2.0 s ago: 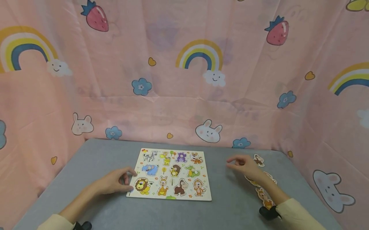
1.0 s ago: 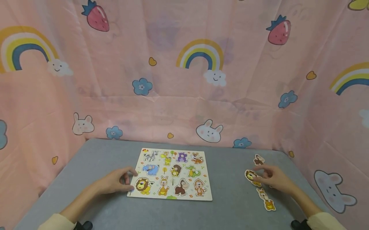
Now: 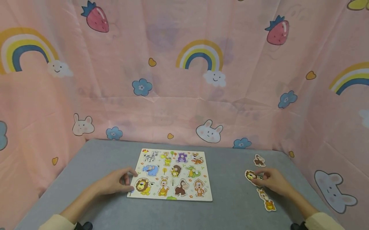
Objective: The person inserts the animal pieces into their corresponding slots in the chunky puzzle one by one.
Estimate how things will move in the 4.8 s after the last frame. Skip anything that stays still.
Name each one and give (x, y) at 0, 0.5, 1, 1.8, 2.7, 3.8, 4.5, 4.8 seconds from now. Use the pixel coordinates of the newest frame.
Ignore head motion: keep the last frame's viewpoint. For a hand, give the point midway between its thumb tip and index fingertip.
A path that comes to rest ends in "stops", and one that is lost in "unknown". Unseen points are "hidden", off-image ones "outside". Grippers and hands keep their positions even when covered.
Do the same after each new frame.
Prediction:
lion puzzle piece: (254, 178) (254, 178) (253, 173) (236, 170) (218, 168) (189, 168) (172, 171) (167, 173)
right hand: (256, 176) (256, 176) (255, 171) (240, 168) (222, 167) (193, 165) (177, 169) (172, 172)

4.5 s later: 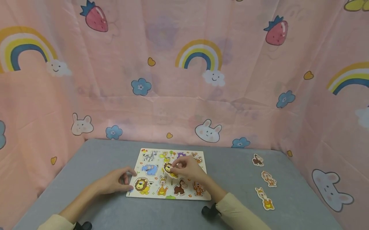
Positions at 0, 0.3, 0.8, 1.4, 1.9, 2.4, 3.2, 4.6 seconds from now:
lion puzzle piece: (171, 170) (166, 173) (155, 176) (145, 181) (142, 185) stops
right hand: (176, 169) (171, 172) (161, 175) (152, 180) (149, 183) (148, 185) (148, 184) (148, 181)

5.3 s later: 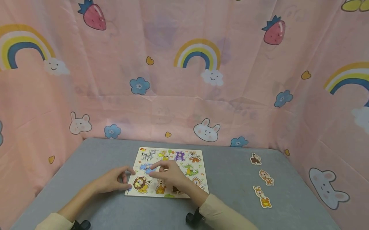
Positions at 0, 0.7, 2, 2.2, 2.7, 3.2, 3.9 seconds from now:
right hand: (156, 171) (176, 172) (220, 168) (228, 170) (248, 175) (263, 183) (269, 192)

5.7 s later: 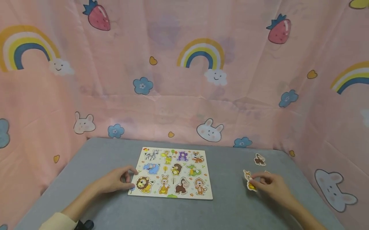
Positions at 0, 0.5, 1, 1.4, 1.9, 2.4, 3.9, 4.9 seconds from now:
kangaroo puzzle piece: (250, 181) (240, 179) (227, 178) (217, 179) (206, 179) (196, 178) (168, 179) (164, 185)
right hand: (255, 179) (244, 178) (232, 176) (221, 176) (210, 177) (201, 176) (174, 176) (170, 181)

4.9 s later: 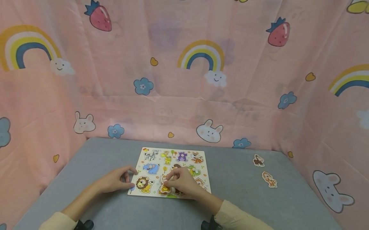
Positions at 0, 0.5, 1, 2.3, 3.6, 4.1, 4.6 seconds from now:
right hand: (170, 182) (169, 183) (168, 184) (167, 182) (168, 184) (171, 180) (185, 174)

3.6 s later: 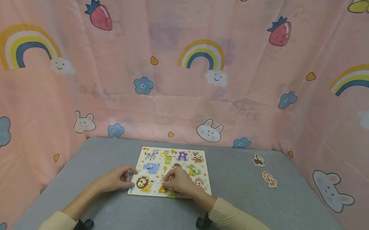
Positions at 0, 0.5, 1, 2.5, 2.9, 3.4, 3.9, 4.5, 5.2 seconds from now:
right hand: (168, 183) (171, 179) (185, 174) (234, 171) (250, 169) (262, 165) (264, 160) (266, 159) (262, 159)

